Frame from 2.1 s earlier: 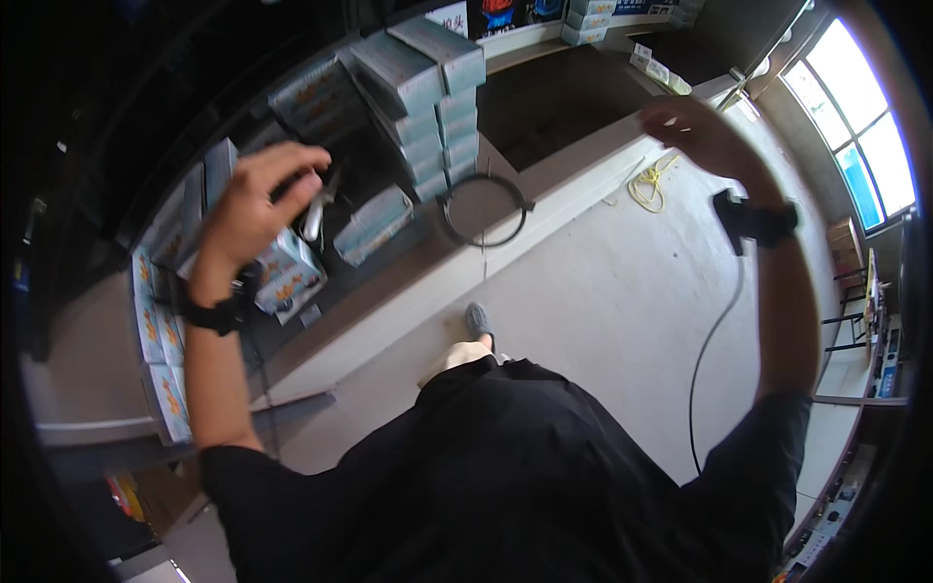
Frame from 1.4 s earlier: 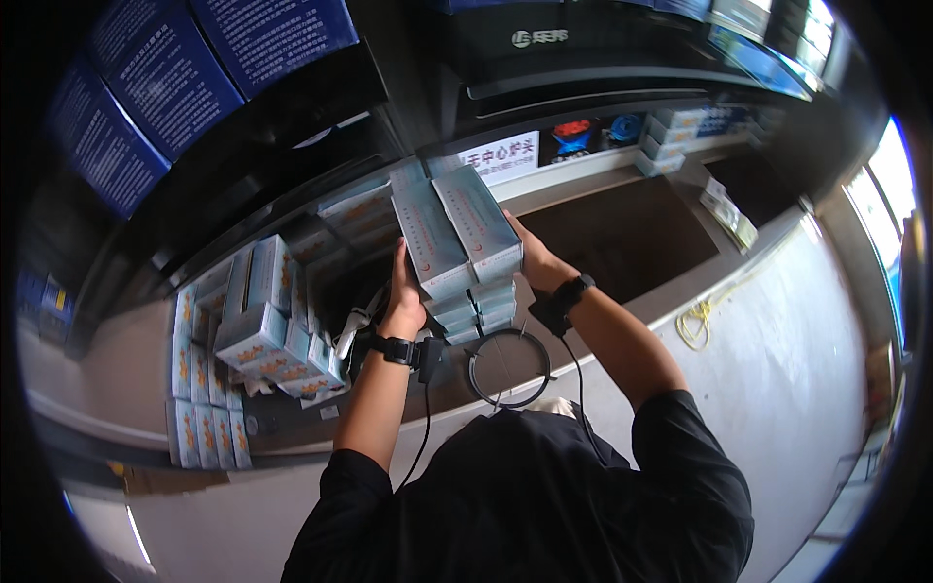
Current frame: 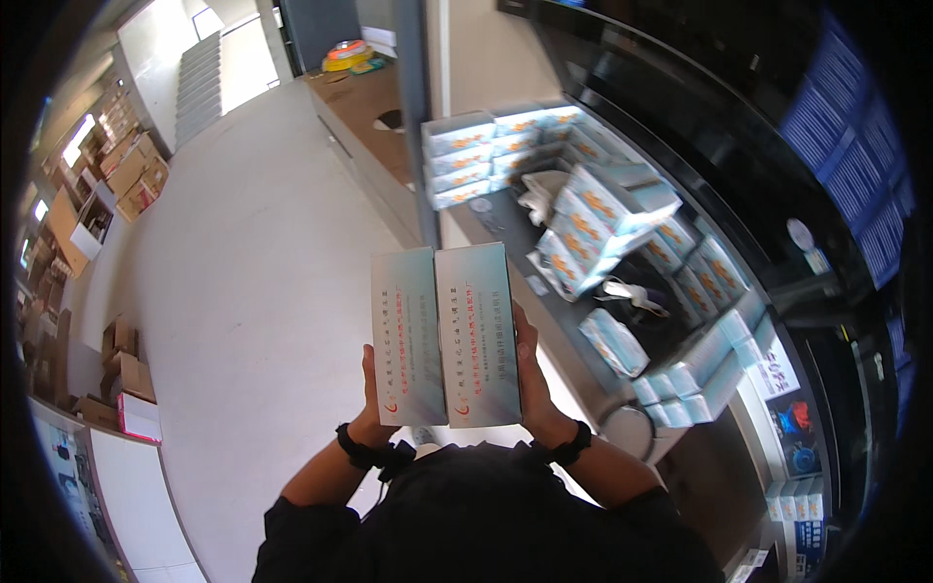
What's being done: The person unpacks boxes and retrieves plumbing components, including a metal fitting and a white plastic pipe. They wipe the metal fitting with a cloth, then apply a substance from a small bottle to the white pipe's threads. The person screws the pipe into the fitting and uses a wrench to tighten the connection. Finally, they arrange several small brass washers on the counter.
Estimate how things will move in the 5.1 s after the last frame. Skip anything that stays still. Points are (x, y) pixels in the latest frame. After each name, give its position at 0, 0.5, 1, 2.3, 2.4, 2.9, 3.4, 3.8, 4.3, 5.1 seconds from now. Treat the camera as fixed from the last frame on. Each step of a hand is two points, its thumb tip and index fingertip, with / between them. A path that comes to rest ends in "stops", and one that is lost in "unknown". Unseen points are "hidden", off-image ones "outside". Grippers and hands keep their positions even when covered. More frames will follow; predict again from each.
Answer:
stack of light blue cartons: (445, 335) (274, 263) (217, 203) (348, 107) (356, 101) (410, 83) (425, 85) stops
left hand: (357, 338)/(423, 323) (238, 298)/(274, 284) (184, 243)/(203, 235) (330, 104)/(342, 111) (337, 99)/(349, 104) (394, 87)/(404, 85) (412, 88)/(419, 88) (388, 83)/(389, 85) (421, 141)/(431, 143) (426, 149)/(436, 139)
right hand: (523, 342)/(505, 302) (308, 246)/(316, 235) (241, 191)/(246, 195) (363, 113)/(369, 123) (370, 106)/(378, 119) (419, 88)/(418, 90) (433, 93)/(436, 96) (449, 144)/(455, 146) (437, 157)/(451, 153) (433, 169)/(442, 164)

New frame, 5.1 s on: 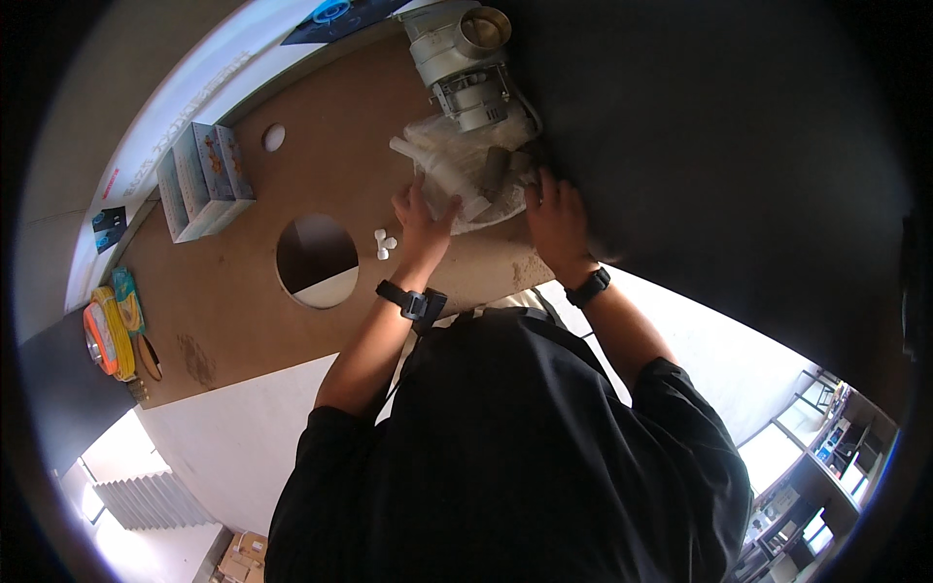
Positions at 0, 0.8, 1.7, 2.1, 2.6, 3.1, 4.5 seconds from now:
grey hinged metal fitting: hidden hidden hidden hidden (527, 208) (574, 389) (761, 438)
dark tool with blue handle: (494, 169) hidden (519, 153) (520, 150) (487, 191) (485, 126) hidden
left hand: (457, 204)/(421, 174) (517, 198)/(511, 160) (519, 169)/(511, 140) (530, 167)/(527, 151) (505, 194)/(507, 180) (478, 147)/(480, 122) (739, 395)/(751, 384)
right hand: (540, 206)/(534, 186) (539, 243)/(533, 221) (528, 228)/(524, 214) (529, 217)/(531, 199) (514, 221)/(513, 202) (568, 410)/(573, 369) (758, 441)/(772, 443)

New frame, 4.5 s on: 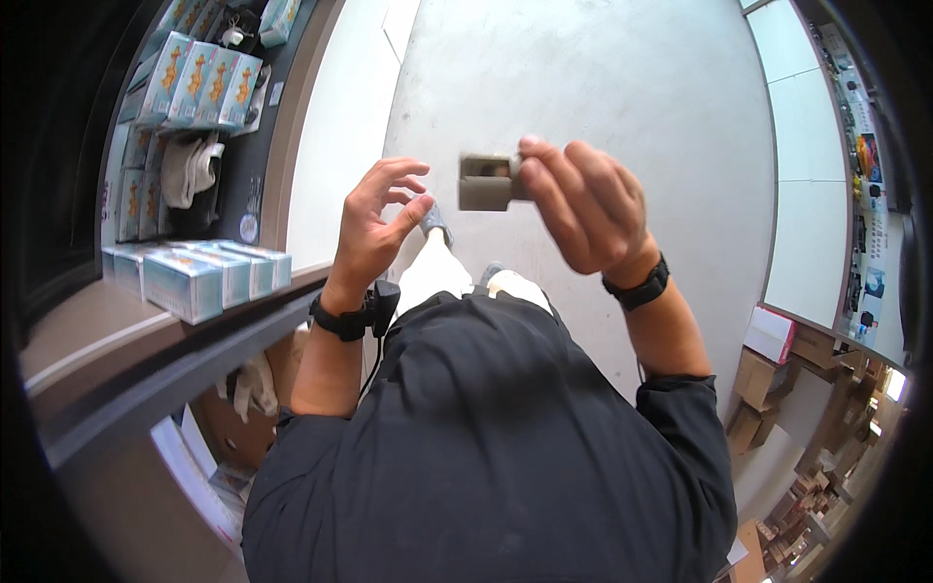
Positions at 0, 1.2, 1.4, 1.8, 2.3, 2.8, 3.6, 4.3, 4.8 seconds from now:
grey hinged metal fitting: (496, 182) (332, 28) (355, 3) outside outside outside hidden hidden hidden
beige cloth: (187, 169) (186, 162) (193, 183) (173, 172) outside outside hidden hidden hidden
left hand: (434, 199)/(428, 166) (226, 164)/(190, 168) (198, 201)/(187, 203) (144, 152)/(148, 170) outside outside outside unknown
right hand: (526, 175)/(522, 148) (333, 24)/(345, 42) (366, 9)/outside outside outside outside unknown

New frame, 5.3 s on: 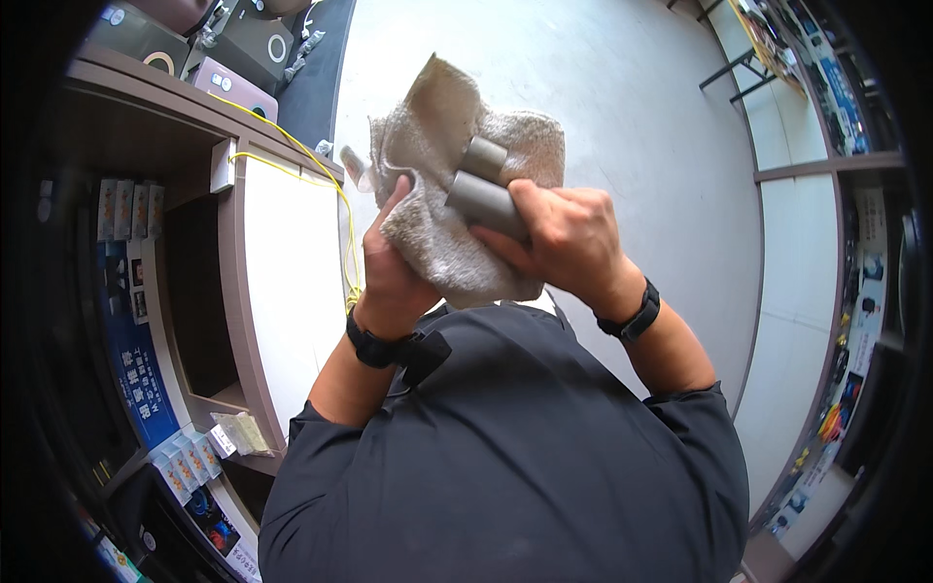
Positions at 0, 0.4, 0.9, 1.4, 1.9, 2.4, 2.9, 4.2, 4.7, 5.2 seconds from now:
grey hinged metal fitting: (488, 197) (432, 22) outside outside outside outside outside outside outside outside
beige cloth: (459, 187) outside outside outside outside outside outside outside outside outside
left hand: (388, 183)/(451, 159) (370, 10)/outside outside outside outside outside outside outside outside outside
right hand: (484, 230)/(517, 202) (434, 21)/(450, 32) outside outside outside outside outside outside unknown

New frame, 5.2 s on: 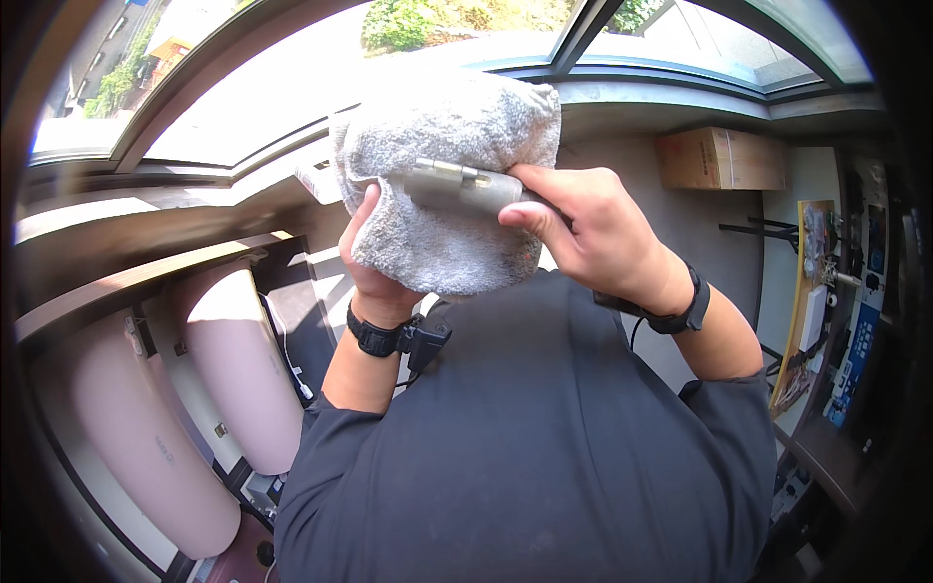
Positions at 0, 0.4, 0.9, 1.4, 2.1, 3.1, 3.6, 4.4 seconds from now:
grey hinged metal fitting: (466, 188) (590, 156) (616, 151) (512, 213) (482, 245) (580, 560) outside outside
beige cloth: (445, 182) (561, 189) (540, 214) (481, 231) (450, 259) (626, 538) (600, 566) outside
left hand: (356, 193)/(414, 155) (485, 219)/(485, 137) (457, 271)/(455, 188) (405, 227)/(444, 186) (384, 240)/(453, 215) (630, 539)/(641, 534) (599, 571)/(601, 571) outside
right hand: (508, 213)/(511, 178) (621, 188)/(626, 136) (659, 122)/(643, 164) (448, 195)/(481, 171) (476, 276)/(480, 222) (624, 555)/(633, 544) (591, 580)/(597, 579) outside

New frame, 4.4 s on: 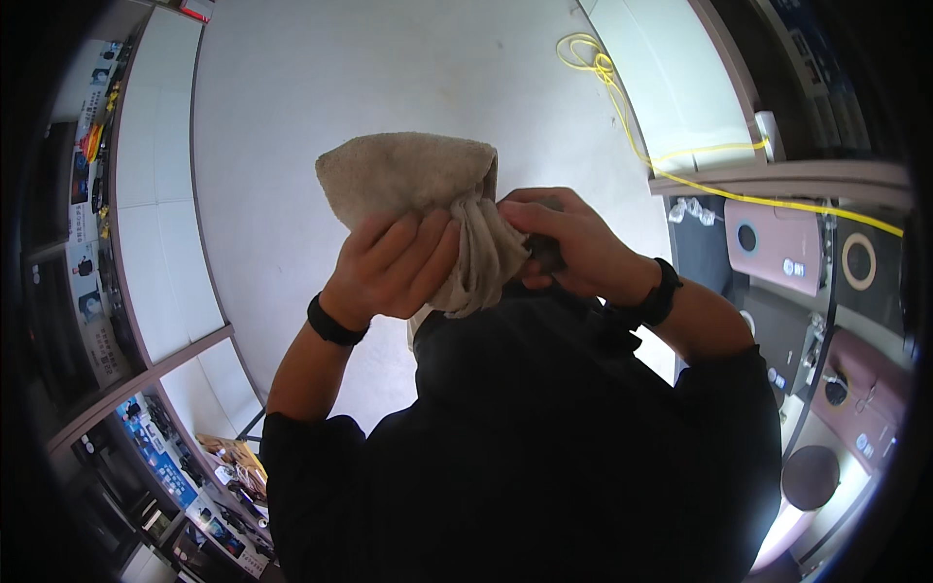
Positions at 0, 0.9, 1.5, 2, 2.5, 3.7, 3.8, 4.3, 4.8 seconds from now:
grey hinged metal fitting: (542, 251) outside outside outside hidden hidden hidden hidden hidden
beige cloth: (426, 204) outside outside outside outside hidden hidden hidden hidden
left hand: (436, 243)/(447, 224) outside outside outside outside unknown
right hand: (509, 206)/(491, 229) outside outside outside unknown

